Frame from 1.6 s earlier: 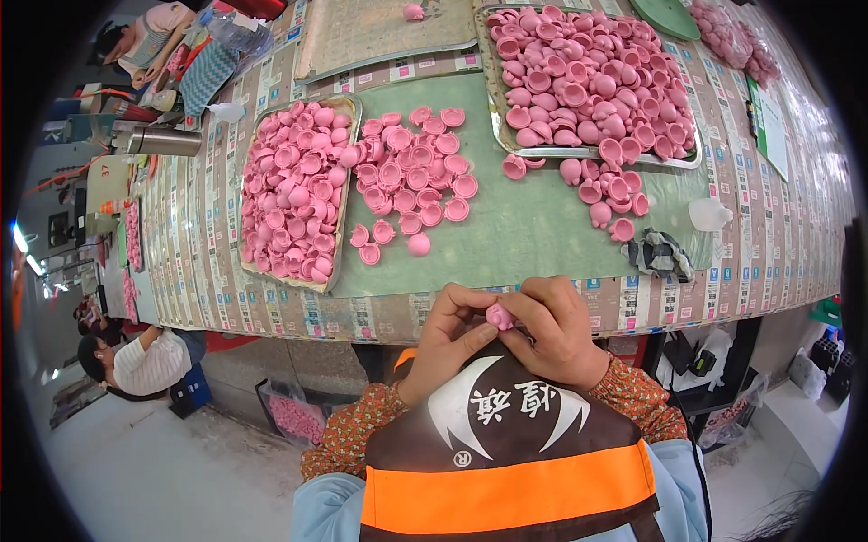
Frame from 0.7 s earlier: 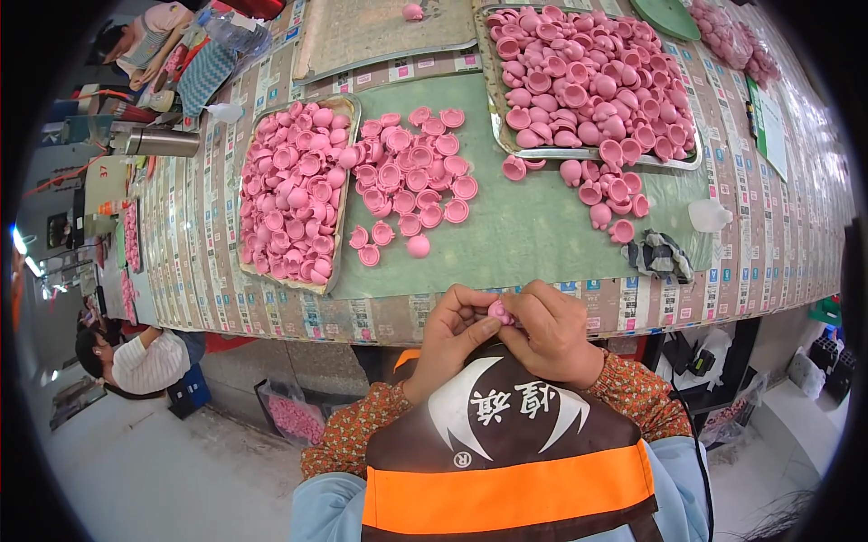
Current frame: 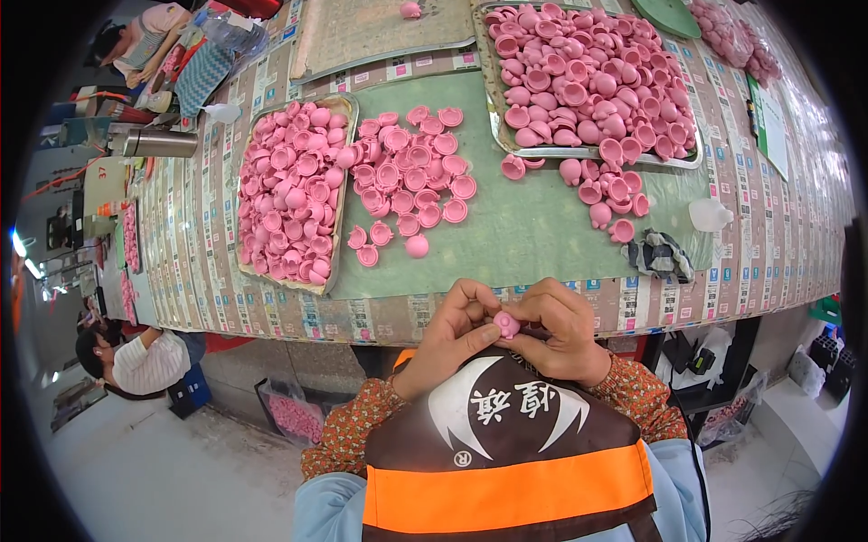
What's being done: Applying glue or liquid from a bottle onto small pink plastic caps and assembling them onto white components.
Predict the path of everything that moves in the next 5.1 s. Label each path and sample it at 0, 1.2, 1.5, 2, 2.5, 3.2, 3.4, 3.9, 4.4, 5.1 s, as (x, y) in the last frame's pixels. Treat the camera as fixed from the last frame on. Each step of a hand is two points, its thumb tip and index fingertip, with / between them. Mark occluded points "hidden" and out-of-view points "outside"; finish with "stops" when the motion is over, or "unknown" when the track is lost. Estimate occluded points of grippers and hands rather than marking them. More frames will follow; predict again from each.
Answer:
assembled pink plastic ball: (506, 324) (414, 54) (391, 33) (393, 41) stops
translucent glue bottle: (709, 214) (709, 214) (709, 214) (709, 214) (737, 244) (564, 293) (561, 293) (576, 352) (570, 360) (573, 339)
pink plastic cap with nubs: (450, 117) (450, 117) (450, 117) (453, 115) (492, 169) (519, 308) (515, 308) (494, 299) stops
left hand: (497, 329)/(493, 303) (423, 62)/(403, 53) (399, 35)/(383, 27) (448, 106)/(443, 95) (487, 167)/(499, 157) (508, 312)/(519, 289) (502, 315)/(516, 285) (484, 314)/(501, 275) (491, 319)/(507, 278) (484, 313)/(505, 287)
right hand: (505, 334)/(511, 312) (603, 273)/(619, 240) (722, 267)/(743, 251) (700, 225)/(727, 206) (725, 229)/(736, 217) (531, 302)/(548, 266) (536, 304)/(553, 270) (557, 365)/(569, 324) (551, 371)/(558, 340) (553, 360)/(571, 318)

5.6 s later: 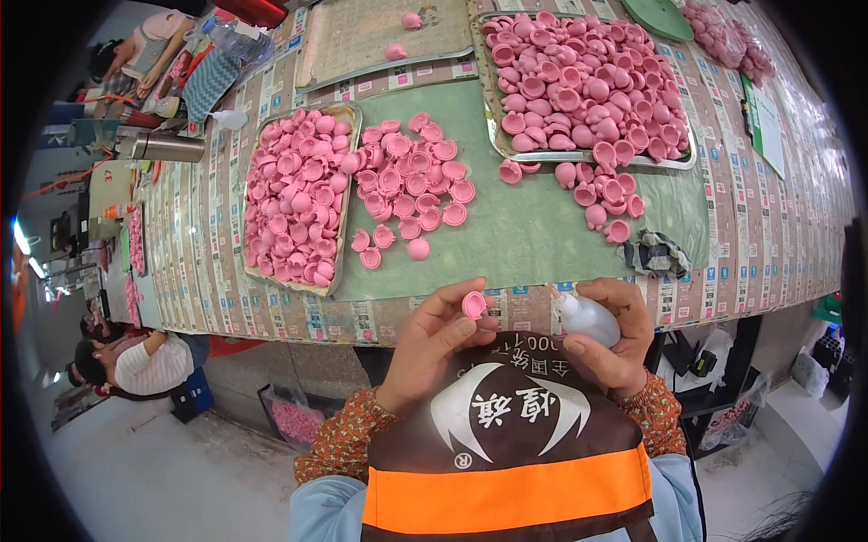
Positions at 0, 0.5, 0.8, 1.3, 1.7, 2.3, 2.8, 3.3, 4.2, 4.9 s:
translucent glue bottle: (587, 320) (588, 326) (581, 335) (570, 345) (566, 345) (573, 345) (568, 344) (587, 331) (566, 347) (569, 349)
pink plastic cap with nubs: (473, 305) (460, 288) (488, 288) (499, 297) (503, 300) (498, 296) (497, 296) (495, 295) (503, 310) (499, 304)
left hand: (469, 321)/(477, 283) (448, 306)/(465, 253) (460, 289)/(502, 261) (474, 293)/(513, 279) (480, 296)/(516, 283) (475, 296)/(509, 278) (477, 299)/(506, 276) (472, 294)/(507, 278) (479, 301)/(515, 293) (480, 301)/(510, 288)
right hand: (568, 350)/(585, 291) (565, 351)/(583, 296) (561, 365)/(580, 308) (549, 360)/(561, 320) (545, 360)/(555, 321) (552, 360)/(561, 322) (549, 360)/(559, 323) (566, 356)/(578, 311) (546, 359)/(553, 327) (550, 364)/(557, 330)

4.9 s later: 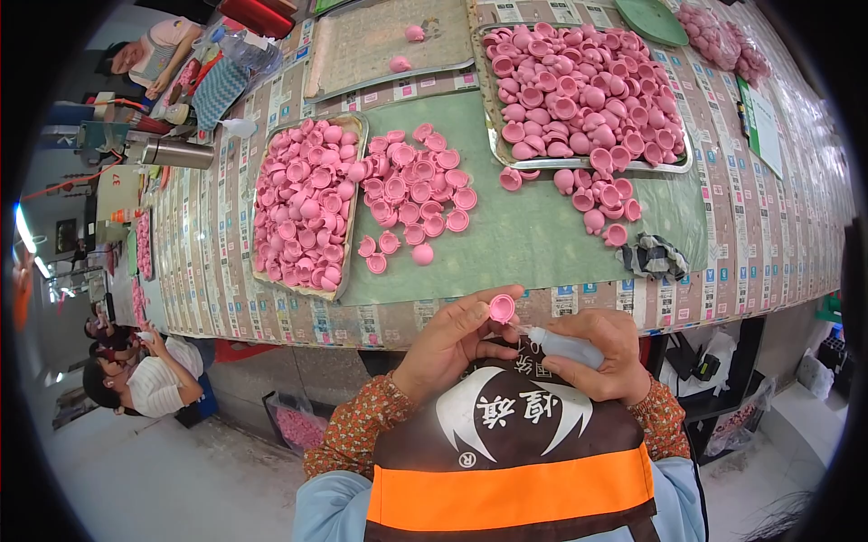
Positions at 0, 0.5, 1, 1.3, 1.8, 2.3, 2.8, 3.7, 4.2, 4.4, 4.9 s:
translucent glue bottle: (568, 348) (577, 345) (675, 270) (717, 238) (716, 227) stops
pink plastic dome cap: (594, 220) (594, 220) (594, 220) (594, 220) (594, 220) (594, 220) (594, 220) (594, 220) (594, 220) (592, 219) (528, 297)
black and grey checked cloth: (654, 257) (654, 257) (654, 257) (654, 257) (654, 257) (654, 257) (651, 257) (572, 303) (667, 237) stops
left hand: (482, 303)/(511, 292) (483, 304)/(512, 292) (480, 305)/(515, 293) (482, 311)/(511, 290) (473, 303)/(509, 286) (465, 295)/(504, 280) (478, 303)/(507, 281) (488, 303)/(514, 285) (480, 297)/(510, 279) (480, 296)/(509, 277) (498, 306)/(515, 278)
right hand: (550, 364)/(557, 331) (556, 364)/(562, 329) (666, 282)/(682, 240) (710, 234)/(726, 223) (713, 223)/(727, 220) (722, 261)/(740, 254) (660, 254)/(669, 247) (596, 294)/(594, 279) (608, 237)/(622, 222) (593, 228)/(612, 218) (537, 312)/(546, 288)

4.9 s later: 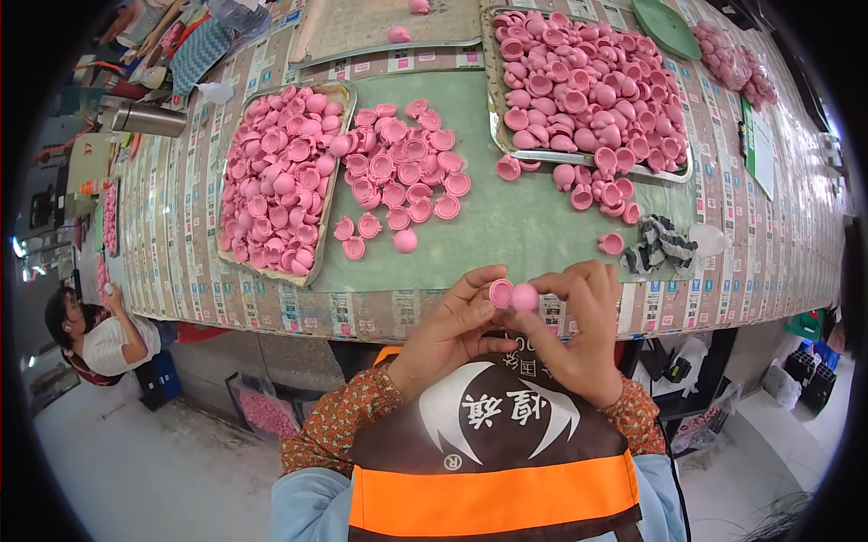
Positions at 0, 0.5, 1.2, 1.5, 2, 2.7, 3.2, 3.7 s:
pink plastic cap with nubs: (502, 293) (510, 304) (510, 307) (513, 311) (509, 309) (505, 318) stops
pink plastic dome cap: (525, 297) (517, 306) (514, 309) (514, 310) (509, 307) (506, 314) stops
left hand: (488, 303)/(505, 273) (500, 315)/(506, 288) (503, 320)/(507, 292) (504, 324)/(507, 298) (505, 319)/(512, 293) (499, 337)/(498, 299) (503, 335)/(499, 306) (503, 336)/(499, 309)
right hand: (529, 312)/(542, 287) (518, 324)/(531, 300) (524, 326)/(532, 301) (527, 328)/(533, 306) (526, 324)/(530, 299) (516, 329)/(521, 297) stops

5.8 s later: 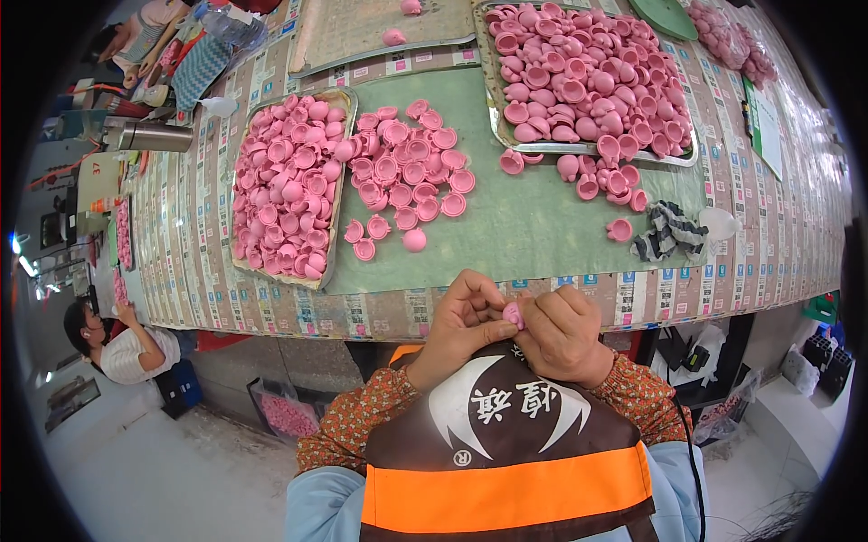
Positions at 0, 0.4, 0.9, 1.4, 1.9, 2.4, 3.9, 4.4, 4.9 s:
pink plastic cap with nubs: (513, 313) (510, 311) (508, 309) (510, 308) (513, 305) (523, 289) (512, 299) (516, 303) (516, 304)
left hand: (510, 330)/(493, 300) (510, 327)/(494, 297) (508, 322)/(493, 295) (509, 324)/(493, 297) (508, 316)/(500, 285) (519, 320)/(508, 283) (524, 318)/(506, 284) (523, 323)/(513, 287) (522, 319)/(512, 289)
right hand: (526, 323)/(524, 308) (525, 317)/(523, 304) (523, 314)/(523, 301) (525, 314)/(522, 301) (522, 313)/(522, 292) (520, 310)/(522, 293) (535, 287)/(523, 303) stops

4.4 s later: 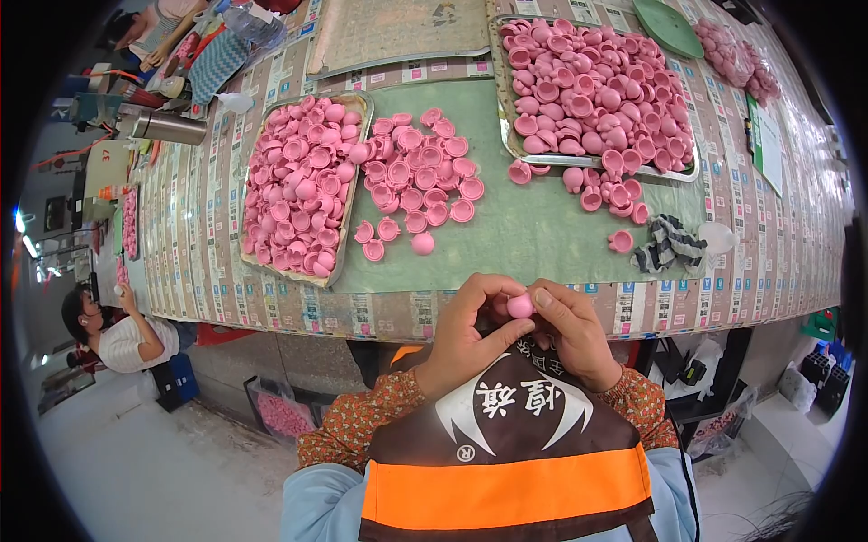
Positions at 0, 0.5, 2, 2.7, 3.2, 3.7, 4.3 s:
pink plastic cap with nubs: (519, 306) (520, 308) (515, 305) (514, 300) (430, 70) (421, 33) (454, 14)
pink plastic dome cap: (521, 306) (520, 308) (515, 308) (514, 300) (430, 70) (421, 33) (454, 14)
left hand: (524, 328)/(517, 293) (524, 324)/(516, 295) (494, 298)/(508, 295) (497, 302)/(502, 289) (434, 79)/(423, 67) (423, 56)/(418, 43) (460, 155)/(458, 144)
right hand: (542, 290)/(523, 311) (540, 293)/(523, 315) (508, 329)/(524, 291) (516, 320)/(520, 285) (643, 276)/(652, 262) (712, 269)/(743, 258) (712, 231)/(723, 225)

